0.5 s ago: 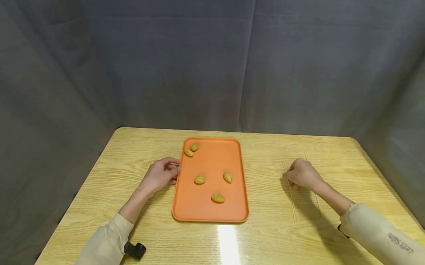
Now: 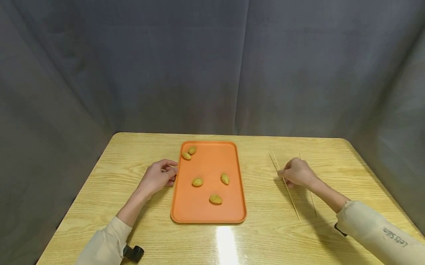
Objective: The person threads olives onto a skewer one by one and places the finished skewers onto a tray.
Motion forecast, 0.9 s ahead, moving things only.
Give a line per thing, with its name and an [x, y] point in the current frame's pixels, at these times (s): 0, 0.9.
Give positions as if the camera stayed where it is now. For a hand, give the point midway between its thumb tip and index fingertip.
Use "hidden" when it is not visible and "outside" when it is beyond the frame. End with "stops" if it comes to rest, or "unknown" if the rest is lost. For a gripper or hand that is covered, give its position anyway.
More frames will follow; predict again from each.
wooden skewer: [286, 186] [271, 173]
right hand: [277, 174] [266, 164]

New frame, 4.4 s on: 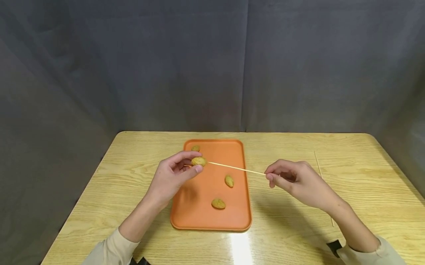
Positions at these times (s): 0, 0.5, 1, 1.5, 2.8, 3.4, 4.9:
wooden skewer: [262, 174] [260, 174] [259, 175] [258, 175] [252, 185] [236, 195] [231, 198]
green olive: [199, 161] [198, 161] [198, 162] [200, 164] [200, 173] [192, 158] [196, 166]
left hand: [203, 160] [202, 160] [203, 160] [204, 163] [204, 174] [194, 152] [198, 161]
right hand: [265, 176] [264, 176] [263, 177] [261, 178] [255, 187] [238, 197] [231, 198]

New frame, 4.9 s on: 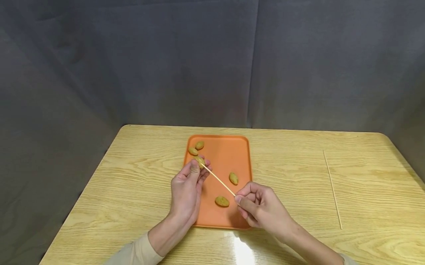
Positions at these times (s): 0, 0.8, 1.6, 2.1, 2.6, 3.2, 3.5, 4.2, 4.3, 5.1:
wooden skewer: [235, 196] [234, 195] [235, 194] [235, 193] [236, 193] [236, 192] [225, 181] [231, 181] [233, 178] [270, 148]
green olive: [199, 162] [204, 164] [213, 170] [218, 173] [223, 177] [228, 183] [215, 169] [225, 175] [227, 173] [264, 148]
left hand: [202, 157] [206, 159] [214, 165] [218, 167] [223, 172] [228, 176] [216, 163] [226, 168] [227, 165] [228, 200]
right hand: [235, 196] [234, 196] [234, 194] [234, 193] [235, 192] [235, 192] [235, 193] [238, 190] [242, 188] [278, 166]

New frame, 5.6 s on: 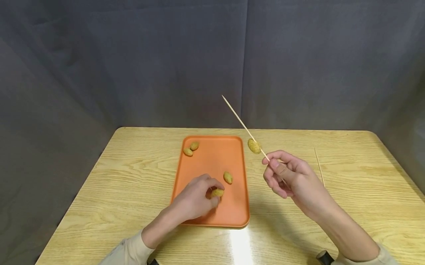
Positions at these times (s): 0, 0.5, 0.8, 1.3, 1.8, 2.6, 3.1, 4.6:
wooden skewer: [260, 147] [255, 153] [253, 157] [239, 173] [231, 178] [229, 181] [226, 186] [227, 187]
green olive: [254, 146] [251, 152] [249, 157] [237, 173] [233, 185] [232, 188] [227, 192] [227, 194]
green olive: [217, 193] [214, 163] [205, 156] [184, 140] [174, 139] [174, 141] [176, 142] [187, 149]
left hand: [223, 190] [218, 161] [209, 150] [187, 137] [178, 136] [177, 139] [179, 142] [192, 149]
right hand: [264, 162] [260, 169] [257, 170] [246, 185] [243, 191] [242, 194] [238, 199] [235, 200]

